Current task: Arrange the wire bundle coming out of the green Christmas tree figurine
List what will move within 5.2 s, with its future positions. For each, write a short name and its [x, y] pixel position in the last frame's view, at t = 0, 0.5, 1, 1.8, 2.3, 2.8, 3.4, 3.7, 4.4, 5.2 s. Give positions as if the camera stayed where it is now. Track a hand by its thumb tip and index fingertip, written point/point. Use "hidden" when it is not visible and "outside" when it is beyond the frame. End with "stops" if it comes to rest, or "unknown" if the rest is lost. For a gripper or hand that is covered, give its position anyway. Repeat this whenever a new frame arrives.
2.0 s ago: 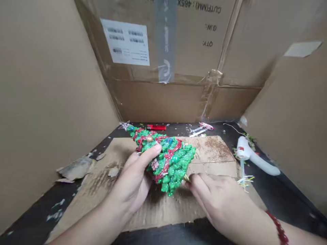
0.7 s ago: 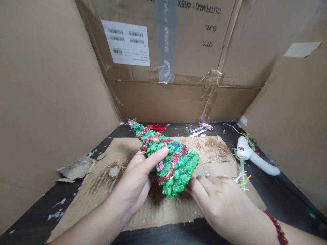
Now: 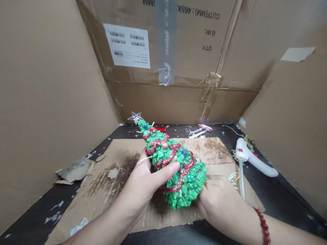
green Christmas tree figurine: [173, 165] [172, 166] [171, 164] [170, 168] [169, 166] [173, 166] [177, 166] [179, 165] [187, 175] [171, 155]
bundle of yellow, white and green wires: [234, 180] [234, 181] [243, 198] [194, 223] [200, 218] [225, 204] [252, 189] [250, 187] [243, 185] [208, 210]
left hand: [181, 161]/[172, 146] [176, 160]/[170, 146] [173, 155]/[168, 147] [163, 148]/[174, 146] [164, 151]/[169, 145] [169, 151]/[170, 151] [170, 151]/[175, 147] [173, 159]/[175, 144] [183, 166]/[178, 146] [168, 147]/[169, 144]
right hand: [200, 189]/[197, 199] [199, 193]/[195, 201] [196, 203]/[189, 206] [192, 187]/[169, 231] [189, 200]/[188, 222] [191, 198]/[190, 210] [205, 193]/[195, 195] [207, 190]/[200, 201] [208, 195]/[202, 209] [187, 187]/[191, 209]

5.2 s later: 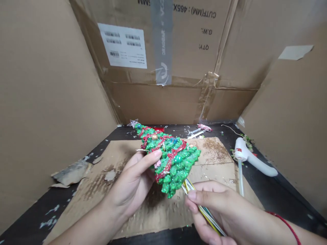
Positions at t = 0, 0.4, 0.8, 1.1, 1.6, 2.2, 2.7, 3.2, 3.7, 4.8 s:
green Christmas tree figurine: [169, 157] [155, 143] [166, 154] [169, 158] [161, 151] [148, 139] [149, 141] [145, 138] [143, 137] [152, 141]
bundle of yellow, white and green wires: [205, 213] [194, 183] [199, 191] [212, 213] [205, 199] [187, 178] [184, 179] [183, 173] [181, 174] [179, 184]
left hand: [165, 149]/[166, 145] [153, 141]/[154, 132] [162, 150]/[163, 141] [165, 150]/[162, 156] [158, 145]/[158, 151] [144, 135]/[147, 133] [146, 135]/[148, 133] [142, 134]/[143, 132] [144, 134]/[142, 133] [164, 153]/[147, 127]
right hand: [184, 190]/[189, 212] [189, 190]/[193, 193] [181, 194]/[179, 187] [185, 182]/[190, 200] [185, 181]/[195, 200] [188, 179]/[199, 198] [184, 183]/[200, 204] [186, 178]/[195, 198] [187, 183]/[200, 195] [182, 190]/[190, 204]

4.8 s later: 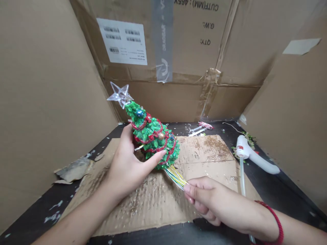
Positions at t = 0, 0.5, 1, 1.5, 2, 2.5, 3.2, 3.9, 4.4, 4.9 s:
green Christmas tree figurine: [152, 138] [152, 138] [153, 139] [155, 139] [154, 139] [155, 139] [155, 139] [161, 146] [158, 142] [158, 143]
bundle of yellow, white and green wires: [180, 181] [179, 182] [181, 184] [183, 191] [172, 179] [174, 190] [181, 196] [180, 199] [178, 198] [179, 194]
left hand: [165, 150]/[147, 124] [162, 148]/[146, 124] [162, 149]/[143, 125] [164, 148]/[146, 123] [164, 148]/[145, 123] [164, 148]/[146, 122] [164, 148]/[146, 123] [169, 154]/[153, 130] [167, 152]/[150, 128] [167, 153]/[150, 128]
right hand: [183, 187]/[190, 200] [187, 191]/[195, 205] [188, 191]/[194, 202] [196, 193]/[200, 206] [179, 213]/[170, 188] [177, 225]/[180, 220] [189, 185]/[188, 194] [177, 177]/[174, 180] [182, 184]/[180, 188] [187, 178]/[184, 181]

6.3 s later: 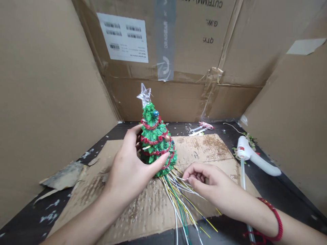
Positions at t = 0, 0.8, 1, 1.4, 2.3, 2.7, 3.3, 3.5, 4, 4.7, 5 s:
right hand: [191, 182]/[184, 185] [191, 181]/[188, 186] [192, 182]/[189, 185] [191, 176]/[191, 181] [189, 174]/[193, 182] [193, 170]/[197, 179] [194, 181]/[196, 189] [194, 185]/[196, 194] [202, 192]/[201, 199] [209, 206]/[216, 218] [209, 223]/[212, 233]

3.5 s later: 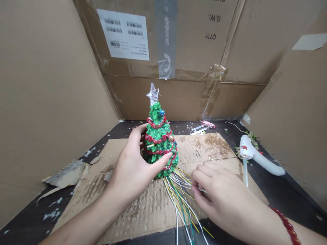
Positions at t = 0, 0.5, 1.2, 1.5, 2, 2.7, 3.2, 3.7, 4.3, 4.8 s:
right hand: [196, 184]/[198, 193] [204, 191]/[203, 198] [212, 205]/[218, 218] [211, 223]/[214, 232] [217, 222]/[215, 239] [216, 206]/[211, 213] [202, 222]/[201, 226] [192, 229]/[200, 233] [191, 220]/[194, 221] [189, 212]/[199, 211]

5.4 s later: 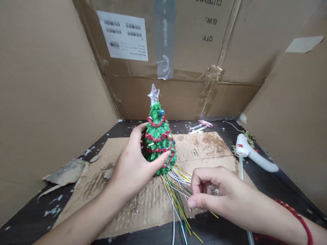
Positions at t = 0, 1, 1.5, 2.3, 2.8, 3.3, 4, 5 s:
right hand: [183, 207]/[197, 205] [195, 203]/[193, 224] [191, 215]/[188, 238] outside unknown

